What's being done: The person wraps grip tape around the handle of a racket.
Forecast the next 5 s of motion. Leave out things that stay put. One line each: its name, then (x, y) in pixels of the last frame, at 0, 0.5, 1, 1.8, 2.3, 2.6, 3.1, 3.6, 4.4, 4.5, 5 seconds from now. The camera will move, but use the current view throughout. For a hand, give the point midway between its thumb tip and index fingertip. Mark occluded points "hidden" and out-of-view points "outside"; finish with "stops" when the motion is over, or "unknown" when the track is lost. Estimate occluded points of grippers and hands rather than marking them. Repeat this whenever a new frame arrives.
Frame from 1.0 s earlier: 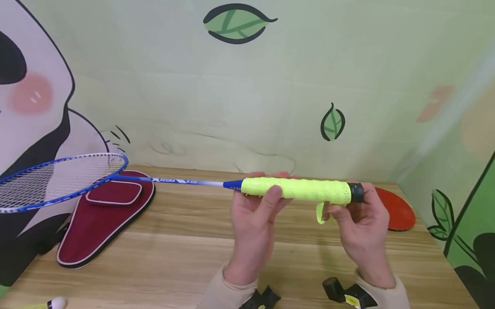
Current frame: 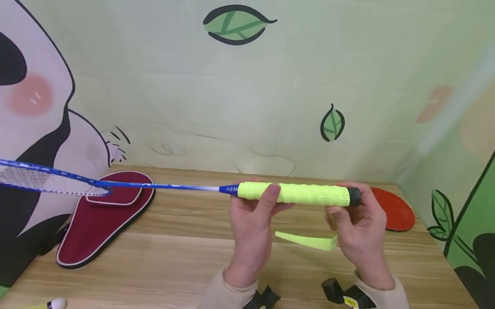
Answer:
blue and white badminton racket: (175, 186) (174, 181) (178, 174) (181, 186) (188, 178) (185, 177) (183, 177) (185, 179) (174, 188) (172, 186) (183, 183)
neon yellow grip tape: (296, 194) (296, 190) (298, 193) (297, 193) (302, 193) (305, 189) (304, 191) (304, 191) (299, 190) (298, 192) (303, 194)
right hand: (321, 192) (319, 193) (321, 197) (323, 196) (328, 196) (331, 195) (331, 198) (331, 199) (327, 191) (326, 193) (333, 199)

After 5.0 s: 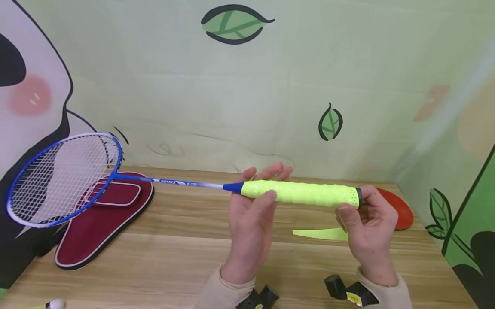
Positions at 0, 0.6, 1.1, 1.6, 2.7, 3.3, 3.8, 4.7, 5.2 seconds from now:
blue and white badminton racket: (181, 183) (178, 180) (173, 183) (174, 182) (171, 175) (170, 179) (172, 180) (173, 166) (174, 175)
neon yellow grip tape: (301, 193) (297, 187) (297, 189) (298, 189) (291, 189) (287, 190) (287, 191) (294, 188) (295, 188)
left hand: (262, 178) (259, 176) (259, 177) (259, 176) (252, 174) stops
right hand: (330, 197) (326, 197) (325, 191) (327, 194) (317, 198) (315, 201) (316, 191) (320, 195) (321, 195)

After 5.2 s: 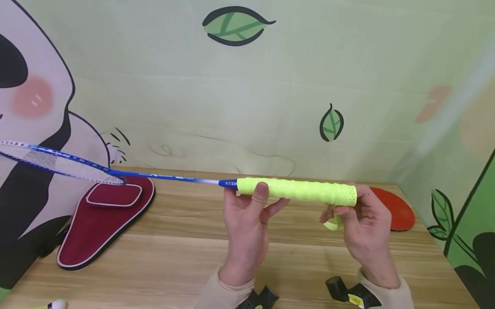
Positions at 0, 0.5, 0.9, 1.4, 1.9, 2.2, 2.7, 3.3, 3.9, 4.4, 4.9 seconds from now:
blue and white badminton racket: (176, 179) (175, 181) (178, 182) (182, 178) (185, 179) (184, 181) (183, 184) (188, 182) (181, 182) (184, 184) (187, 190)
left hand: (253, 173) (255, 175) (258, 176) (260, 177) stops

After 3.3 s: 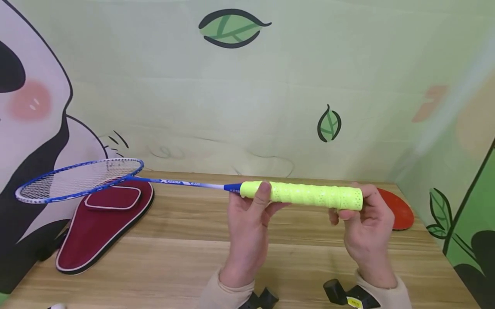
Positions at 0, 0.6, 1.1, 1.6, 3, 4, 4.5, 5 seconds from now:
right hand: (331, 200) (326, 197) (327, 198) (326, 193) (325, 191) stops

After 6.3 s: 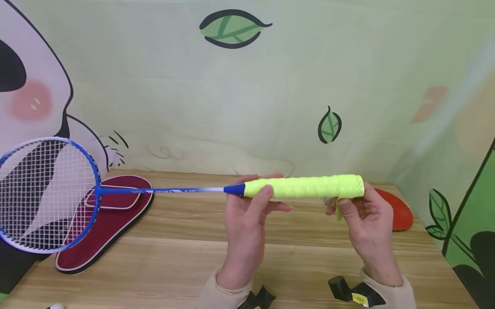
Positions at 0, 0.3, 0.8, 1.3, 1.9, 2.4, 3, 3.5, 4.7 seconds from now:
left hand: (261, 179) (262, 180) (263, 180) (262, 180) (260, 177) (260, 179) (260, 180) (261, 180) (271, 185)
right hand: (326, 188) (328, 185) (327, 188) (327, 185) (330, 186) (330, 184) (330, 183) (326, 185) (308, 194)

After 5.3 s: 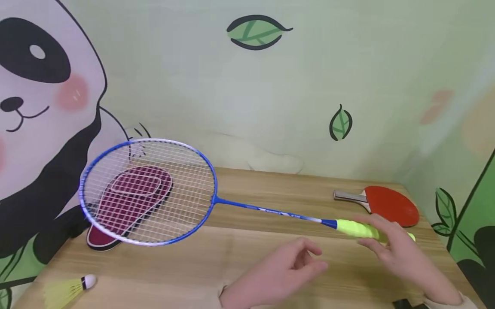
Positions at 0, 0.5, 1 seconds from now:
blue and white badminton racket: (267, 210) (286, 251) (281, 248)
neon yellow grip tape: (370, 232) (382, 255) (367, 255)
left hand: (314, 247) (230, 243) (204, 255)
right hand: (341, 224) (353, 248) (342, 247)

